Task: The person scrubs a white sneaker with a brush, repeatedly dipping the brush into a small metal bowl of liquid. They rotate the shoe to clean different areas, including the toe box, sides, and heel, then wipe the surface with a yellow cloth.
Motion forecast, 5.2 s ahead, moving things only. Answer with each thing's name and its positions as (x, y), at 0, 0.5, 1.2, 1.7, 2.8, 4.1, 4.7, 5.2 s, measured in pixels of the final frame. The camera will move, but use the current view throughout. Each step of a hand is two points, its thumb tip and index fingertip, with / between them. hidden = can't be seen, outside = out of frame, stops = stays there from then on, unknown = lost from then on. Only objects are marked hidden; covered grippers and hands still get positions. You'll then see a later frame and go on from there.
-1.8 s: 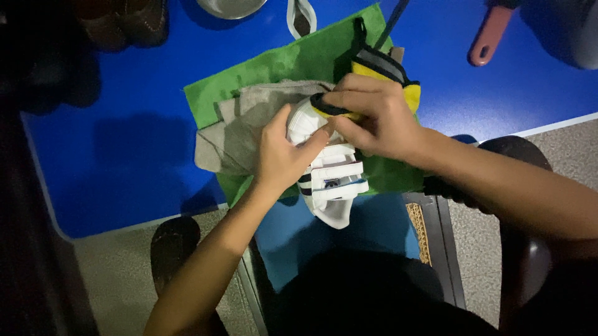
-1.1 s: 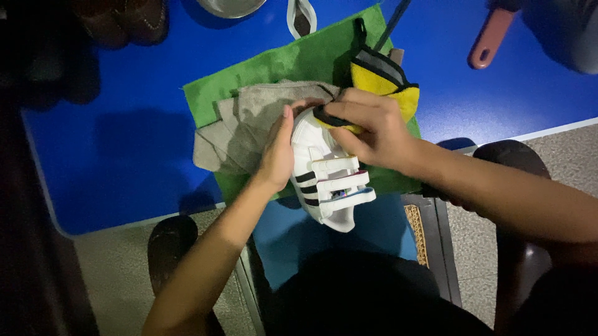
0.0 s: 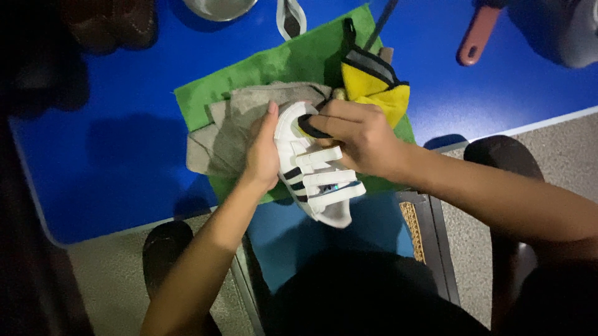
white sneaker with black stripes and straps: (312, 166) (316, 176) (311, 169) (312, 187) (316, 175) (297, 163) (260, 142) (267, 144)
yellow cloth with black trim: (372, 88) (375, 84) (361, 84) (341, 95) (348, 85) (357, 88) (384, 94) (384, 94)
black toothbrush: (376, 34) (376, 34) (376, 34) (376, 34) (376, 34) (376, 34) (380, 14) outside
left hand: (279, 93)/(305, 108) (278, 107)/(310, 120) (266, 103)/(300, 100) (280, 119)/(310, 121) (288, 115)/(306, 114) (255, 102)/(290, 100) (210, 95)/(258, 82) (207, 91)/(257, 88)
right hand: (314, 144)/(306, 126) (312, 142)/(312, 130) (319, 164)/(303, 136) (311, 155)/(303, 138) (321, 137)/(317, 126) (386, 77)/(393, 85) (388, 32)/(376, 22) outside

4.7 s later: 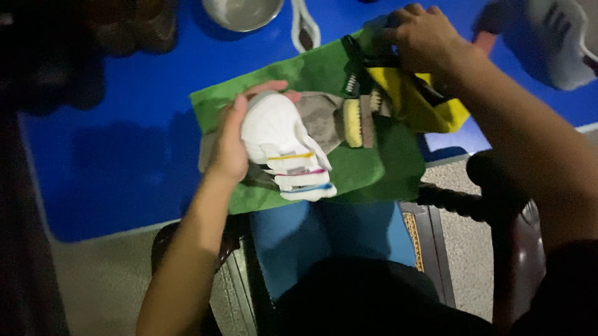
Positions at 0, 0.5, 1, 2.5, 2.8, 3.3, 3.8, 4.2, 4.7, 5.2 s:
white sneaker with black stripes and straps: (283, 147) (284, 150) (300, 142) (302, 134) (296, 138) (292, 142) (289, 153) (302, 164) (307, 159) (305, 155)
black toothbrush: (388, 39) (415, 12) hidden (284, 3) outside (304, 14) (336, 45) (375, 85) (377, 94) (394, 66)
left hand: (242, 99)/(283, 91) (233, 97)/(278, 96) (268, 103)/(290, 95) (262, 99)/(283, 119) (255, 96)/(278, 88) (259, 93)/(286, 93) (270, 92)/(298, 101) (281, 107)/(310, 112) (278, 104)/(311, 102) (274, 99)/(301, 95)
right hand: (395, 55)/(384, 45) (426, 13)/(421, 12) unknown

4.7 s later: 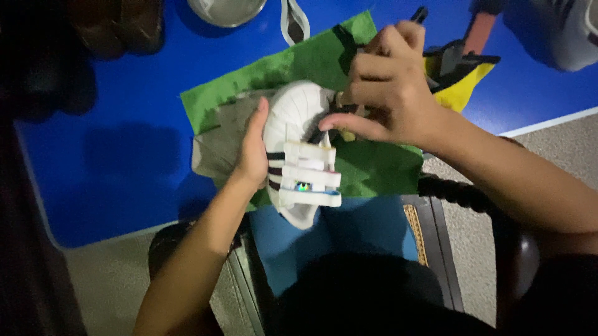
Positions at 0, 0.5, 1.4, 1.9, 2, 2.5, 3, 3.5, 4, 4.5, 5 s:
black toothbrush: (360, 84) (375, 53) (374, 54) (356, 73) (363, 67) (357, 58) (350, 78) (347, 65) (341, 63) (343, 62) (345, 68)
left hand: (264, 99)/(301, 94) (261, 95)/(291, 87) (263, 98)/(297, 92) (257, 93)/(293, 85) (260, 94)/(300, 90) (267, 97)/(299, 99) (279, 95)/(306, 111) (285, 99)/(303, 101) (288, 100)/(313, 112) (288, 100)/(306, 118) (287, 99)/(305, 107)
right hand: (324, 120)/(359, 96) (325, 105)/(358, 84) (319, 100)/(360, 84) (314, 92)/(351, 88) (311, 100)/(349, 93) (311, 85)/(347, 82) (315, 106)/(342, 86) (316, 108)/(338, 87) (311, 104)/(326, 84) (309, 97)/(327, 78) (312, 100)/(331, 85)

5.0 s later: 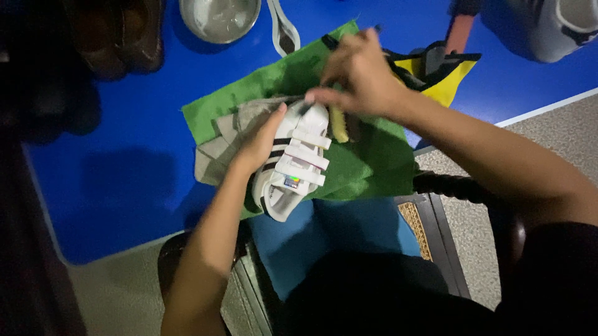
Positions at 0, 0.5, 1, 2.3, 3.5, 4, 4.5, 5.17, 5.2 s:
white sneaker with black stripes and straps: (293, 160) (291, 160) (294, 163) (294, 159) (284, 157) (277, 155) (297, 165) (310, 179) (312, 179)
black toothbrush: (336, 73) (342, 68) (339, 78) (338, 72) (340, 82) (335, 86) (359, 78) (370, 64) (370, 64)
left hand: (283, 104)/(301, 112) (284, 106)/(301, 123) (286, 107)/(301, 119) (285, 108)/(296, 130) (266, 104)/(293, 111) (259, 106)/(297, 113) (267, 111)/(307, 114) (285, 125)/(309, 126) (287, 127)/(309, 127)
right hand: (307, 104)/(324, 89) (312, 96)/(331, 82) (308, 106)/(326, 90) (314, 107)/(331, 94) (307, 106)/(331, 93) (308, 103)/(326, 97) (329, 85)/(359, 99) (337, 74)/(368, 85) (335, 80)/(365, 91)

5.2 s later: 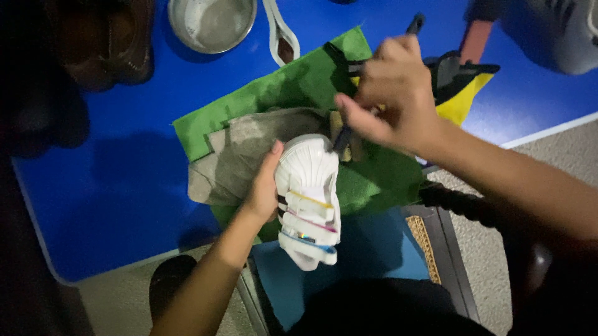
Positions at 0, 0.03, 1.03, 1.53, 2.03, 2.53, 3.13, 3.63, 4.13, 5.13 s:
white sneaker with black stripes and straps: (308, 201) (310, 200) (306, 192) (309, 193) (304, 191) (304, 191) (305, 184) (304, 184) (306, 189) (294, 202)
black toothbrush: (373, 89) (372, 89) (353, 83) (354, 85) (346, 92) (341, 107) (347, 99) (345, 100) (346, 104) (349, 98)
left hand: (280, 143)/(307, 142) (282, 145)/(307, 144) (279, 133)/(299, 139) (288, 136)/(305, 144) (280, 132)/(300, 133) (278, 133)/(294, 137) (279, 124)/(281, 132) (278, 125)/(280, 132) (277, 135)/(286, 137) (285, 138)/(303, 154)
right hand: (335, 99)/(370, 110) (332, 107)/(366, 117) (311, 101)/(343, 106) (317, 103)/(349, 110) (309, 100)/(340, 111) (306, 102)/(331, 116) (310, 101)/(336, 119) (310, 101)/(336, 117) (306, 99)/(334, 114) (305, 135)/(344, 134)

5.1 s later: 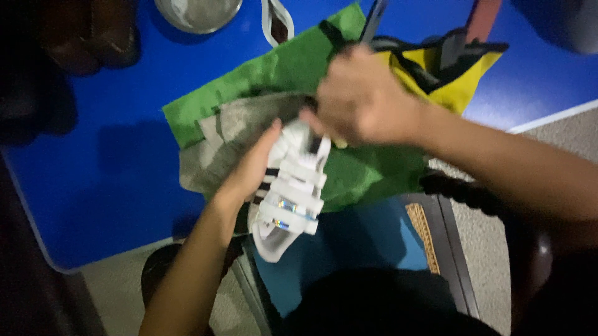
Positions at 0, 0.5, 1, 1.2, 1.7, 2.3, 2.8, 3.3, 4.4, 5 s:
white sneaker with black stripes and straps: (289, 189) (292, 166) (291, 166) (293, 168) (295, 168) (294, 166) (297, 171) (271, 167) (293, 180) (308, 194)
yellow cloth with black trim: (443, 75) (443, 75) (443, 75) (443, 75) (443, 75) (443, 75) (443, 75) (444, 87) (309, 302) (323, 203)
black toothbrush: (346, 77) (358, 62) (356, 54) (361, 66) (355, 70) (358, 68) (374, 36) (315, 91) stops
left hand: (279, 122)/(298, 139) (255, 112)/(280, 118) (251, 114)/(275, 113) (252, 115)/(260, 136) (255, 115)/(264, 135) (255, 113)/(269, 123) (259, 117)/(279, 127) (230, 121)/(258, 118) (239, 123)/(285, 112) (271, 131)/(307, 134)
right hand: (298, 117)/(339, 116) (310, 85)/(353, 99) (315, 77)/(355, 87) (307, 96)/(352, 103) (302, 107)/(343, 111) (308, 83)/(351, 93) (342, 15)/(377, 47) (340, 68)/(329, 35) (338, 159)/(335, 136) (340, 166)/(330, 163)

